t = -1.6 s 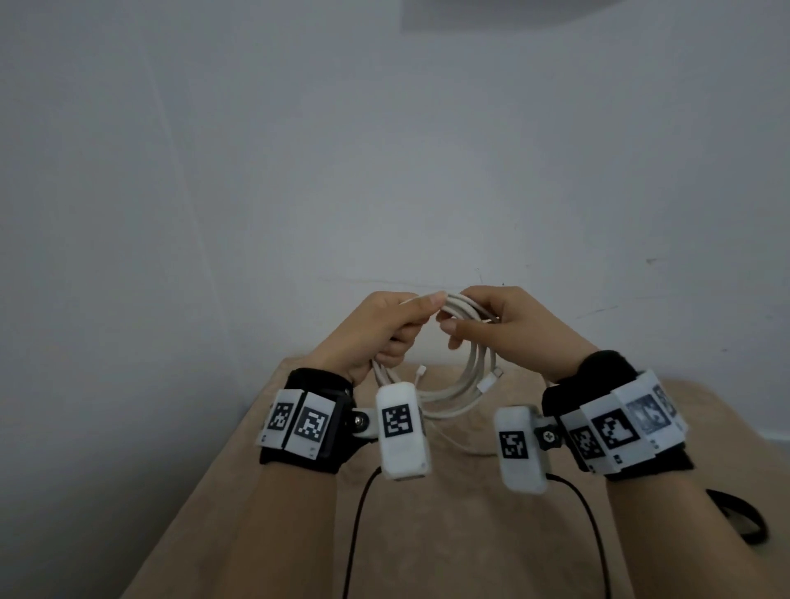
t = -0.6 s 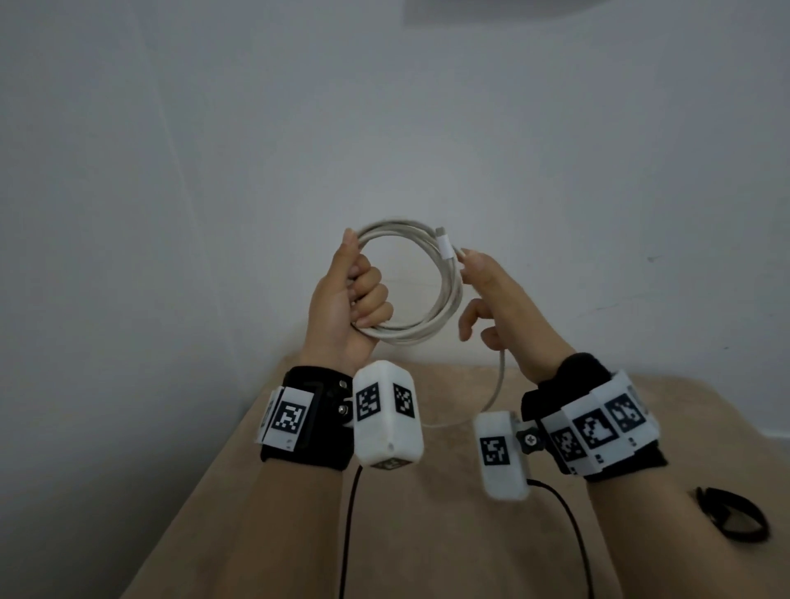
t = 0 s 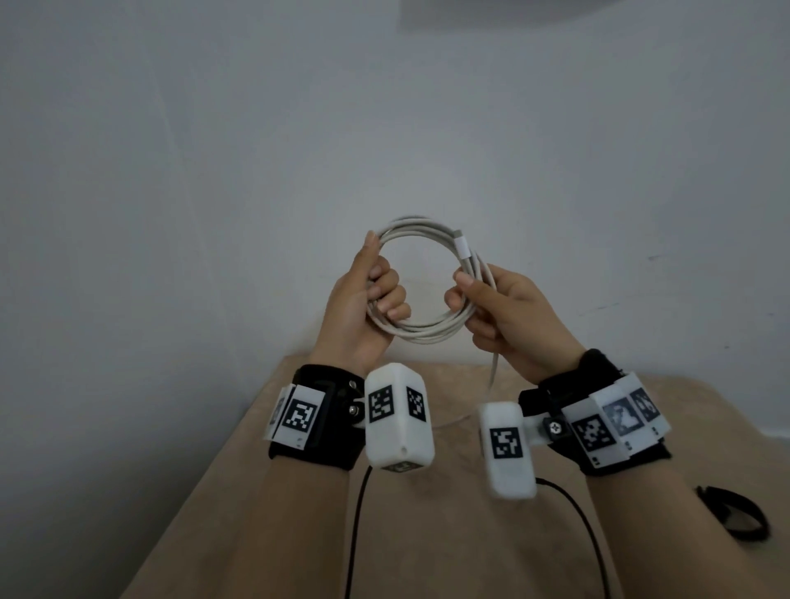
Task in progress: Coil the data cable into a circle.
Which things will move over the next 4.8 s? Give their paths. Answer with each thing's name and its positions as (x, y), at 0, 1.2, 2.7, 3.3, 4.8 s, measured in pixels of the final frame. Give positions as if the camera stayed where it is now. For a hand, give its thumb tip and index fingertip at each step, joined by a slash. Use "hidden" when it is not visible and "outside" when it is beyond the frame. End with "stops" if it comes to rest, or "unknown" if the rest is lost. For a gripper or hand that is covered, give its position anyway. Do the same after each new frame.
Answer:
white data cable: (427, 279) (433, 371) (422, 274) (440, 283) (423, 295)
left hand: (373, 233)/(371, 276) (452, 329)/(442, 353) (368, 236)/(369, 277) (399, 252)/(406, 281) (383, 245)/(373, 289)
right hand: (458, 273)/(457, 286) (439, 327)/(459, 360) (463, 260)/(462, 279) (471, 279)/(491, 302) (505, 249)/(513, 289)

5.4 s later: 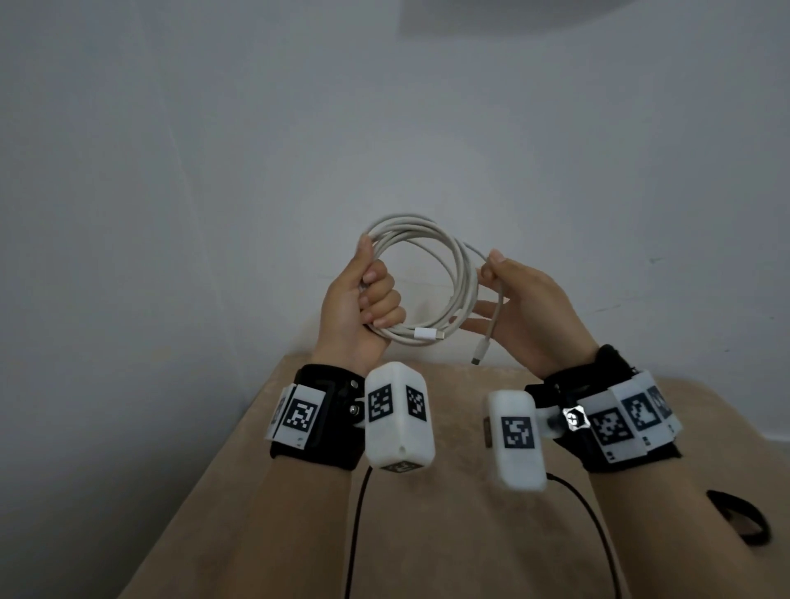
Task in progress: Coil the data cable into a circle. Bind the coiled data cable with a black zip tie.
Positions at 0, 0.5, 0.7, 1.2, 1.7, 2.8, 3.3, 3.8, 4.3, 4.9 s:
white data cable: (420, 279) (413, 273) (415, 271) (432, 272) (433, 367) (416, 301) (425, 339) (422, 367) (431, 358) (522, 395)
left hand: (363, 235)/(367, 282) (352, 234)/(364, 280) (353, 235)/(366, 278) (373, 236)/(386, 279) (430, 314)/(423, 331) (367, 246)/(368, 292) (401, 263)/(407, 269) (449, 307)/(444, 300) (452, 300)/(454, 295) (538, 320)/(538, 324)
right hand: (486, 254)/(488, 286) (472, 254)/(470, 279) (477, 252)/(472, 274) (491, 248)/(484, 258) (454, 303)/(452, 316) (458, 272)/(436, 257) (454, 307)/(430, 285) (436, 328)/(413, 317) (445, 314)/(423, 304) (523, 341)/(516, 349)

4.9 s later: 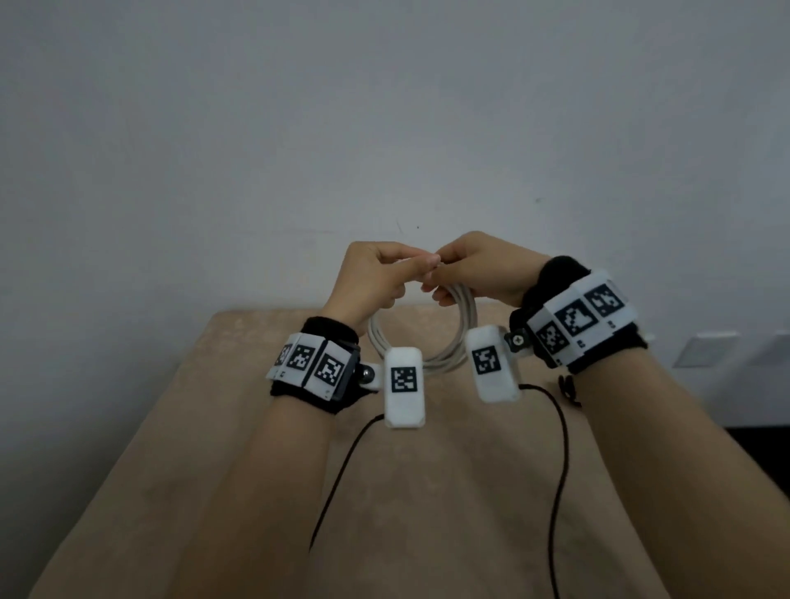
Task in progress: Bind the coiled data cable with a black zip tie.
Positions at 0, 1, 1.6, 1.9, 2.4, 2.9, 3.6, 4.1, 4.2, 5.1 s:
white data cable: (423, 320) (445, 347) (329, 299) (323, 307) (310, 311) (310, 310) (334, 323) (333, 323) (333, 322) (325, 289)
black hook-and-loop cable tie: (569, 390) hidden (377, 294) (345, 331) (344, 365) (376, 276) (366, 264) (364, 260) (364, 261) (377, 255)
left hand: (432, 255)/(433, 259) (460, 284)/(453, 291) (315, 238)/(318, 243) (324, 247)/(325, 252) (310, 256)/(311, 260) (310, 250)/(312, 253) (353, 266)/(354, 266) (347, 264)/(349, 262) (346, 263)/(348, 263) (306, 235)/(310, 233)
right hand: (421, 275)/(420, 283) (508, 348)/(525, 353) (389, 283)/(389, 270) (392, 280)/(382, 267) (340, 350)/(343, 349) (377, 279)/(370, 269) (360, 266)/(342, 253) (367, 260)/(347, 248) (368, 263)/(344, 250) (371, 225)/(356, 222)

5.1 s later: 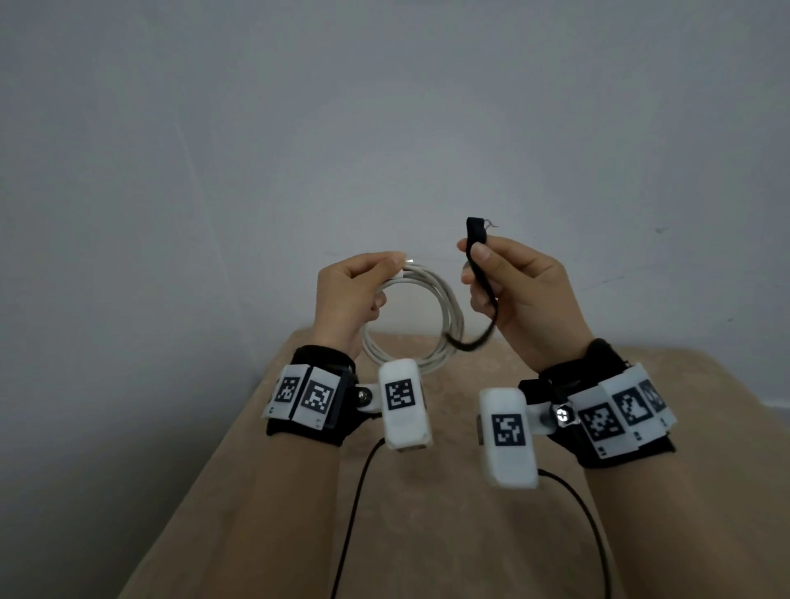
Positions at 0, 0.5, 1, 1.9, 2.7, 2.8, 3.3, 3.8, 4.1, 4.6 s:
white data cable: (412, 317) (426, 315) (431, 316) (450, 340) (450, 371) (452, 370) (446, 359) (439, 358) stops
black hook-and-loop cable tie: (485, 287) (418, 302) (429, 304) (458, 320) (489, 297) (490, 292) (486, 280) (469, 282) (458, 288) (455, 289)
left hand: (398, 260)/(401, 257) (422, 249)/(420, 261) (433, 262)/(432, 257) (460, 284)/(465, 277) (475, 317)/(481, 312) (473, 315)/(481, 312) (469, 299)/(471, 301) (464, 302)/(458, 301) (455, 297)/(448, 291) (451, 297)/(450, 291)
right hand: (476, 252)/(459, 248) (422, 287)/(407, 287) (433, 283)/(420, 288) (481, 301)/(446, 299) (492, 275)/(482, 275) (495, 267)/(484, 267) (496, 253)/(487, 254) (474, 261)/(467, 257) (463, 271)/(452, 266) (457, 273)/(448, 268)

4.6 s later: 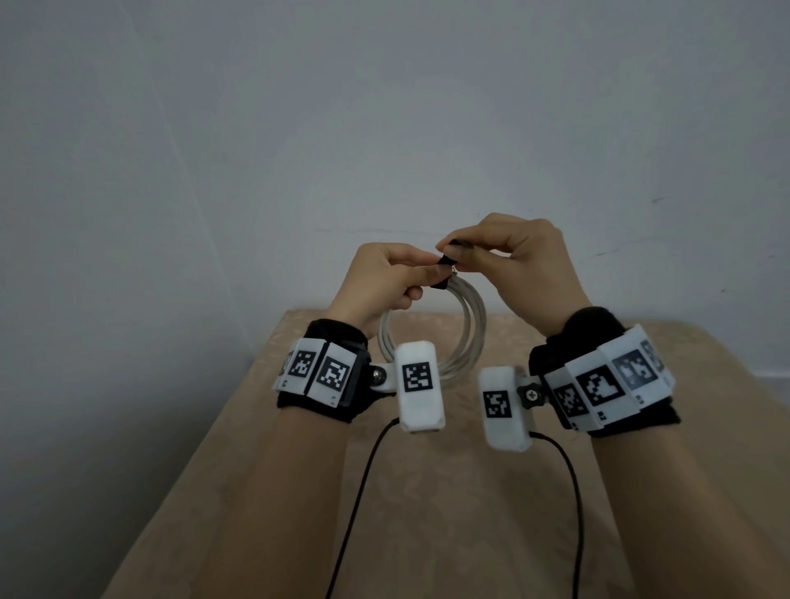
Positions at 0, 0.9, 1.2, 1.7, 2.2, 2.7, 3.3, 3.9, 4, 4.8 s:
white data cable: (433, 327) (443, 324) (444, 327) (446, 323) (445, 323) (447, 324) (446, 318) (447, 311) (449, 319) (451, 338)
black hook-and-loop cable tie: (448, 262) (435, 263) (422, 262) (437, 272) (448, 280) (446, 287) (447, 282) (445, 264) (450, 271) (464, 290)
left hand: (444, 272)/(443, 265) (430, 268)/(432, 264) (431, 262)/(419, 261) (429, 275)/(432, 262) (434, 258)/(442, 257) (436, 265)/(443, 259) (440, 260)/(443, 263) (437, 253)/(445, 250) (441, 260)/(450, 257) (457, 284)/(465, 277)
right hand: (450, 246)/(440, 241) (434, 288)/(444, 249) (432, 279)/(433, 255) (444, 276)/(445, 250) (452, 272)/(452, 264) (446, 276)/(449, 268) (447, 275)/(449, 266) (470, 257)/(433, 276) (467, 260)/(433, 288) (463, 280)/(459, 281)

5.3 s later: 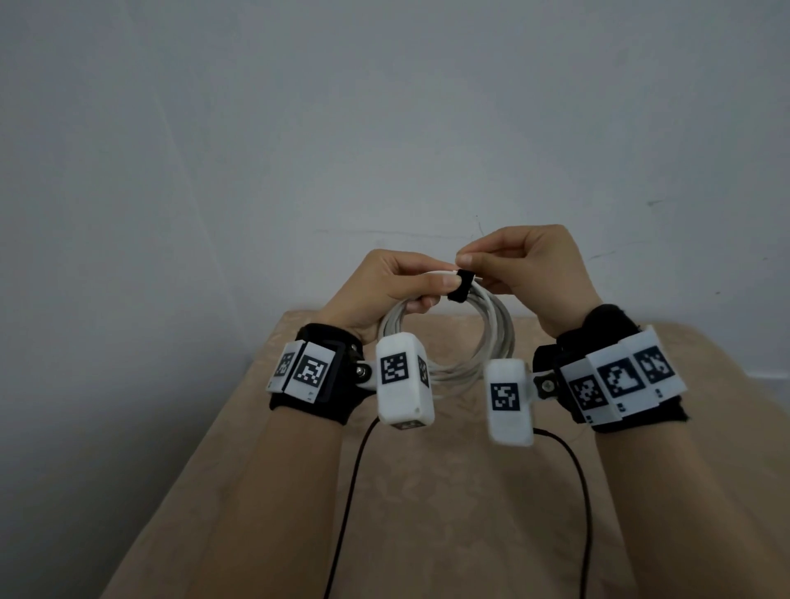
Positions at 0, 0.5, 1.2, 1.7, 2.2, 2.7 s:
white data cable: (446, 331) (444, 328) (437, 317) (440, 315) (447, 317) (444, 331)
black hook-and-loop cable tie: (462, 285) (462, 278) (445, 268) (442, 260) (443, 265) (443, 289)
left hand: (452, 281)/(460, 272) (452, 277)/(449, 272) (437, 265)/(436, 259) (432, 255)/(433, 250) (439, 259)/(443, 253) (440, 274)/(444, 272)
right hand: (461, 257)/(462, 256) (462, 250)/(460, 249) (449, 269)/(444, 249) (450, 257)/(441, 235) (449, 265)/(438, 265) (447, 285)/(442, 295)

